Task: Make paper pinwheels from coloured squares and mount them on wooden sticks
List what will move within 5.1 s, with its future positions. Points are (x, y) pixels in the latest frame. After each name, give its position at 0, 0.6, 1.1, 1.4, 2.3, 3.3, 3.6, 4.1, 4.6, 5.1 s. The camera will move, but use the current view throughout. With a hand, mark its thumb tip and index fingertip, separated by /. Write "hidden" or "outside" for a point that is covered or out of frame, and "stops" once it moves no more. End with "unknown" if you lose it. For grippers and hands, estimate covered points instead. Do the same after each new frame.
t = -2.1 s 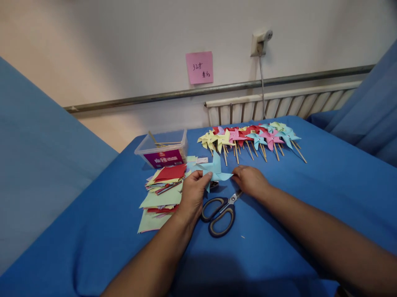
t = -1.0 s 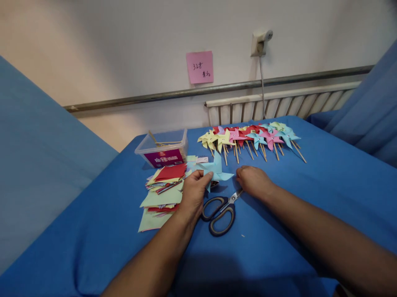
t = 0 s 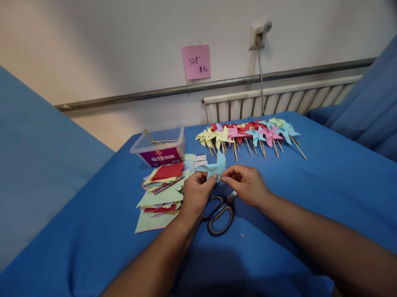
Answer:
light blue paper pinwheel: (215, 169) (216, 170) (216, 170) (217, 170) (218, 170) (222, 172) stops

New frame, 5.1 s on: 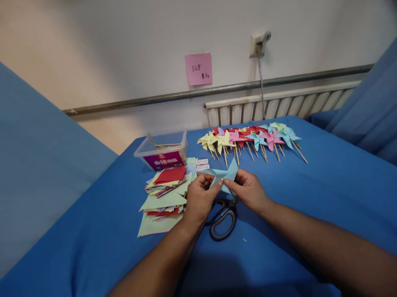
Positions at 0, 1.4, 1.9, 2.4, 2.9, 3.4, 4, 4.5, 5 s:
light blue paper pinwheel: (225, 176) (221, 165) (215, 173) (221, 177) (222, 178) (221, 178) (228, 188) (217, 188) (220, 188)
left hand: (225, 182)/(218, 181) (229, 184)/(224, 173) (219, 176)/(219, 177) (224, 179)/(224, 178) (227, 182)/(223, 177) (227, 182)/(223, 178) (231, 189)/(229, 184) (231, 188)/(227, 187) (232, 190)/(229, 188)
right hand: (223, 181)/(222, 177) (227, 179)/(222, 174) (223, 187)/(216, 178) (226, 176)/(227, 177) (224, 179)/(228, 182) (223, 180)/(228, 182) (202, 142)/(199, 140) (162, 154)/(162, 151) unknown

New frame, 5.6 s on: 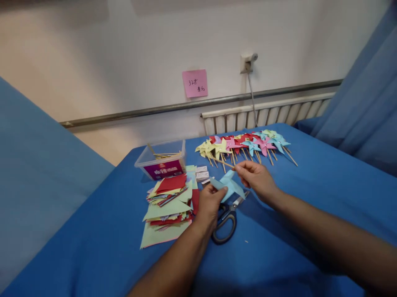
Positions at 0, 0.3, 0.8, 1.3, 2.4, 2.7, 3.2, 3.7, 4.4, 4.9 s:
light blue paper pinwheel: (228, 186) (208, 167) (223, 169) (227, 174) stops
thin wooden stick: (227, 164) (229, 176) (243, 211) (248, 201) (244, 202) (244, 202) (245, 201) (241, 201) stops
left hand: (230, 187)/(227, 184) (214, 169)/(208, 170) (226, 170)/(220, 172) (230, 177)/(226, 177) (235, 178)/(230, 179) stops
right hand: (235, 166)/(235, 172) (242, 175)/(244, 181) (226, 199)/(227, 202) (236, 181)/(236, 189) (234, 185)/(237, 188) stops

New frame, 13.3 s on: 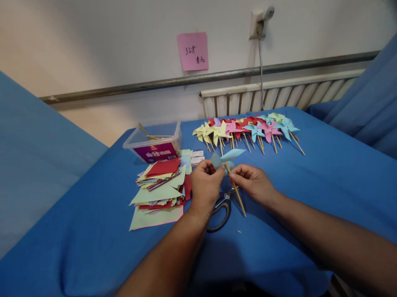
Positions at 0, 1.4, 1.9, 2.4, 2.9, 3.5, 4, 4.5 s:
thin wooden stick: (236, 189) (237, 190) (242, 187) (243, 188) (240, 186) (240, 186) (241, 185) (235, 175)
left hand: (225, 166)/(219, 170) (225, 167)/(221, 170) (230, 166)/(227, 165) (230, 167)/(230, 165) (227, 165)/(226, 166) stops
right hand: (228, 175)/(233, 180) (228, 178)/(230, 177) (232, 175)/(227, 164) stops

